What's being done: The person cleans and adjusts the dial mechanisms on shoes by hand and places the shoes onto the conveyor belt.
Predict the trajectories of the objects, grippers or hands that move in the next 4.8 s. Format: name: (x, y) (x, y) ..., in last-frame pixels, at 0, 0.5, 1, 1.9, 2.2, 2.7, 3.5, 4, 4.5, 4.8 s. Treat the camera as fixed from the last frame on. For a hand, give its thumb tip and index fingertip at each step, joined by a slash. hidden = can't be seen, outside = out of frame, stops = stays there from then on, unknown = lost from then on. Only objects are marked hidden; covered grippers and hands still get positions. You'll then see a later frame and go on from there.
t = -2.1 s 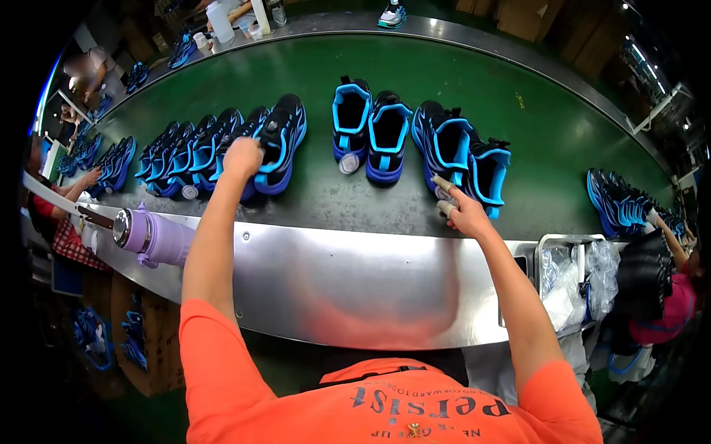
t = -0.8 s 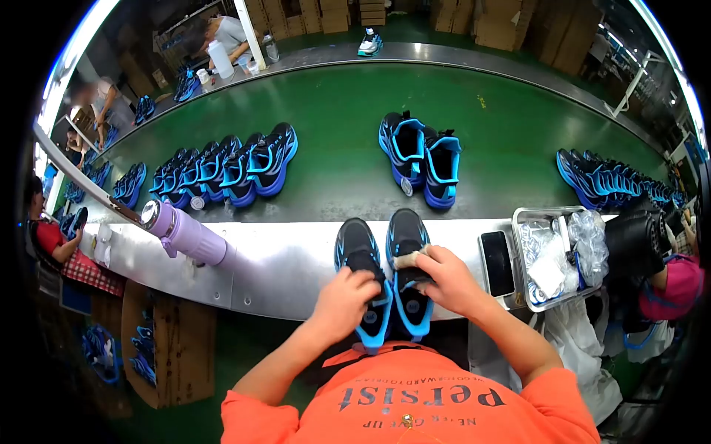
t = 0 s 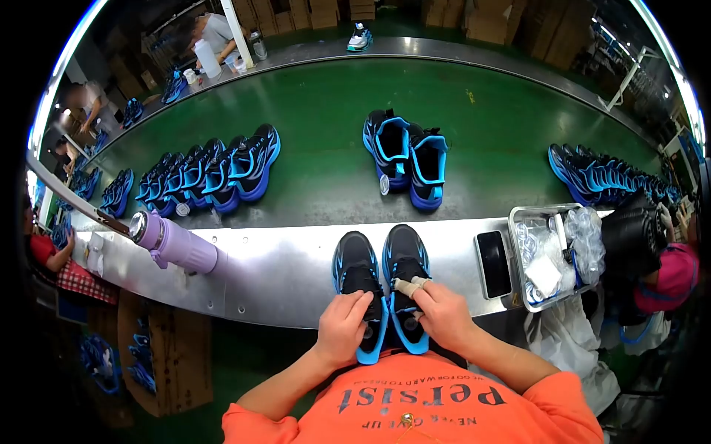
black and blue sneaker: (359, 291) (365, 294) (372, 297) (388, 295) (394, 296) (402, 298) (408, 289) (408, 289) (408, 289) (407, 296)
black and blue sneaker: (407, 285) (414, 288) (424, 291) (439, 289) (445, 290) (450, 291) (453, 286) (457, 285) (460, 283) (454, 290)
left hand: (361, 319)/(370, 295) (370, 328)/(387, 310) (374, 328)/(390, 305) (395, 316)/(403, 295) (404, 315)/(411, 293) (404, 310)/(413, 291) (456, 328)/(456, 323) (457, 311)/(462, 304) (462, 316)/(469, 312) (416, 307)/(417, 288)
right hand: (417, 313)/(403, 285) (424, 326)/(407, 309) (426, 325)/(416, 300) (439, 304)/(437, 290) (444, 303)/(441, 288) (454, 310)/(445, 293) (455, 295)/(450, 282) (457, 300)/(450, 286) (456, 297)/(460, 281) (457, 283)/(454, 271)

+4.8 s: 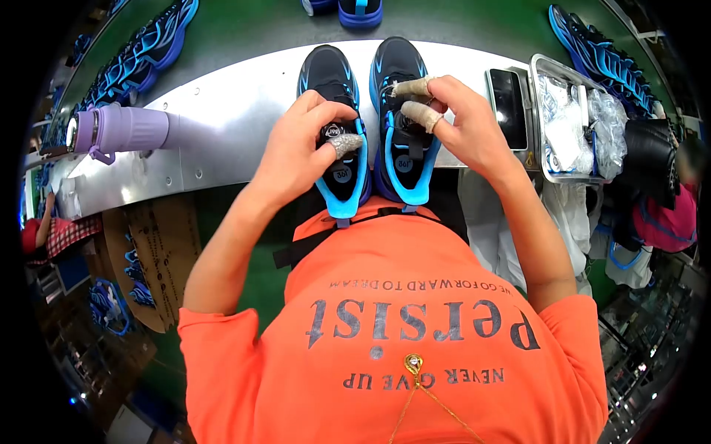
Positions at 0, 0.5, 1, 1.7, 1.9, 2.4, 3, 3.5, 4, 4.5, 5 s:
black and blue sneaker: (334, 128) (326, 121) (317, 117) (309, 116) (311, 115) outside stops
black and blue sneaker: (403, 120) (403, 117) outside stops
black and blue sneaker: (320, 6) (320, 6) (320, 6) (320, 6) (320, 6) (320, 6) (320, 6) outside (326, 95) (326, 106) (335, 112)
black and blue sneaker: (360, 11) (360, 11) (360, 11) (360, 11) (360, 11) (360, 11) (360, 11) outside (401, 109) (397, 108) (402, 102)
left hand: (347, 145)/(348, 116) (338, 148)/(343, 117) (298, 160)/(305, 158) (316, 176)/(334, 162) (321, 173)/(337, 158) (296, 180)/(288, 139) outside outside (304, 152)/(301, 133) (322, 128)/(352, 99) (335, 151)/(353, 133)
right hand: (411, 111)/(407, 93) (407, 95)/(401, 86) (339, 127)/(311, 101) (319, 144)/(313, 119) (319, 146)/(307, 125) (476, 87)/(465, 74) (454, 4)/outside (452, 114)/(443, 119) (404, 107)/(406, 80) (408, 140)/(400, 92) (411, 143)/(391, 95)

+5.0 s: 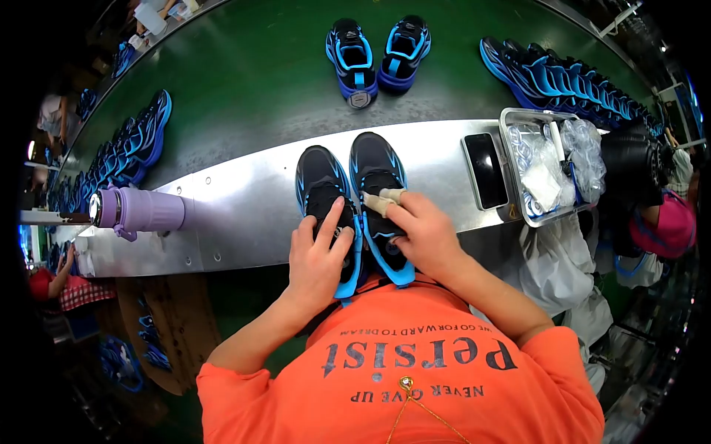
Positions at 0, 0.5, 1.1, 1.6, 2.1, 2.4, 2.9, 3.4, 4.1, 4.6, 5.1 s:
left hand: (334, 248)/(346, 232) (336, 245)/(350, 222) (327, 242)/(343, 216) (345, 256)/(351, 223) (333, 241)/(341, 225) (333, 234)/(334, 213) (340, 241)/(335, 217) (326, 237)/(333, 211) (394, 245)/(404, 234) (392, 245)/(404, 237) (360, 250)/(363, 231)
right hand: (395, 235)/(372, 201) (395, 226)/(382, 206) (397, 228)/(376, 204) (397, 249)/(373, 230) (391, 244)/(385, 224) (387, 241)/(383, 219) (379, 232)/(382, 213) (383, 236)/(378, 217) (395, 224)/(381, 207) (395, 231)/(380, 211) (392, 220)/(385, 196)

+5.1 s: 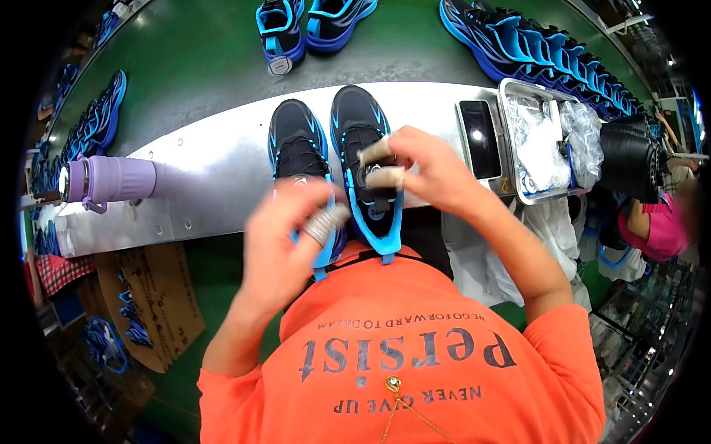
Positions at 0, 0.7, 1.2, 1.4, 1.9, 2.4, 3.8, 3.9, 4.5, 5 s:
left hand: (334, 216)/(339, 193) (312, 207)/(321, 178) (307, 198)/(314, 166) (310, 202)/(313, 171) (282, 209)/(288, 191) (292, 220)/(314, 212) (294, 200)/(284, 179) (286, 214)/(276, 202) (304, 235)/(307, 228) (367, 240)/(366, 215)
right hand: (374, 183)/(367, 154) (390, 171)/(380, 158) (377, 167)/(366, 155) (376, 164)/(364, 153) (340, 177)/(320, 160) (302, 204)/(289, 185) (326, 198)/(301, 157) (316, 192)/(284, 160) (301, 191)/(294, 176) (367, 190)/(361, 168)

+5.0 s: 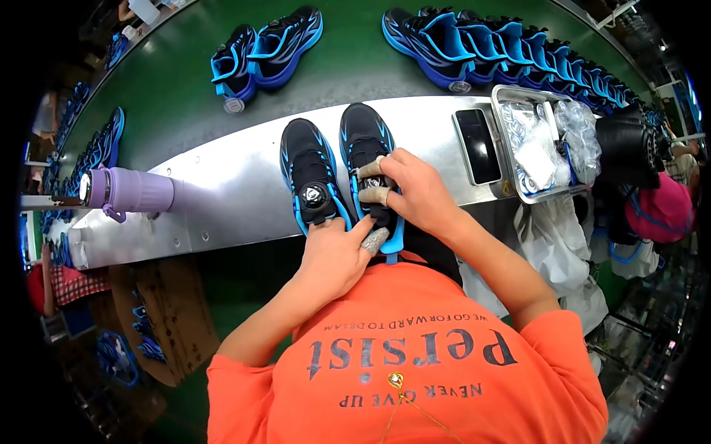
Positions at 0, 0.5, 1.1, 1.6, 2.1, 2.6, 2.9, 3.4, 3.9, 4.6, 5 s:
black and blue sneaker: (312, 184) (313, 184) (314, 188) (314, 188) (314, 188) (314, 188) (314, 188) (315, 168) (317, 131) (227, 57) (227, 57)
black and blue sneaker: (371, 178) (373, 177) (377, 175) (384, 174) (377, 176) (375, 175) (375, 177) (391, 175) (394, 140) (262, 63) (262, 63)
black and blue sneaker: (428, 47) (428, 47) (428, 47) (428, 47) (428, 47) (428, 47) (428, 47) (393, 38) (389, 15) (336, 121) (326, 157)
black and blue sneaker: (475, 47) (475, 47) (475, 47) (475, 47) (475, 47) (475, 47) (475, 47) (439, 32) (428, 11) (395, 101) (387, 151)
left hand: (372, 243)/(371, 220) (368, 237)/(370, 218) (375, 189)/(362, 169) (401, 170)/(389, 169) (388, 245)/(382, 256) (381, 242)/(391, 227) (385, 243)/(393, 223) (402, 218)/(368, 204) (393, 178)/(387, 119) (307, 137)/(300, 95) (324, 163)/(327, 129)
right hand: (370, 196)/(363, 176) (374, 197)/(367, 171) (381, 217)/(375, 153) (387, 199)/(378, 158) (384, 199)/(375, 166) (383, 197)/(374, 167) (381, 192)/(373, 167) (425, 77)/(428, 38) (421, 16)/(425, 24) (371, 197)/(376, 167) (403, 182)/(388, 147)

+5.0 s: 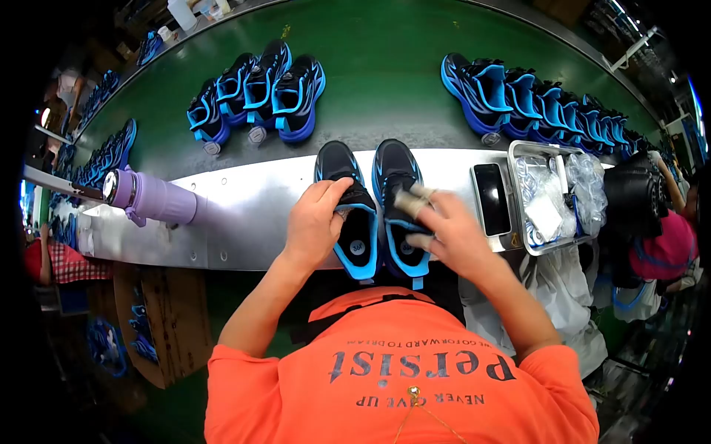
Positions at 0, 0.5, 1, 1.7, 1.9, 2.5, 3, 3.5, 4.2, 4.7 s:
black and blue sneaker: (347, 209) (354, 230) (363, 236) (368, 225) (368, 229) (375, 227) (373, 229) (371, 223) stops
black and blue sneaker: (401, 209) (411, 225) (427, 234) (434, 241) (442, 248) (429, 245) (429, 240) (426, 224) stops
left hand: (343, 210)/(349, 180) (360, 248)/(366, 216) (359, 262)/(377, 252) (417, 276)/(393, 232) (408, 280)/(387, 236) (364, 250)/(385, 215) (365, 236)/(379, 215) (374, 240)/(378, 213) (373, 244)/(381, 217) (378, 240)/(375, 213)
right hand: (413, 235)/(403, 204) (424, 239)/(415, 205) (447, 251)/(432, 240) (442, 251)/(416, 234) (451, 266)/(435, 257) (425, 251)/(414, 233) (429, 244)/(413, 230) (427, 247)/(420, 227) (430, 245)/(423, 225) (431, 253)/(422, 230)

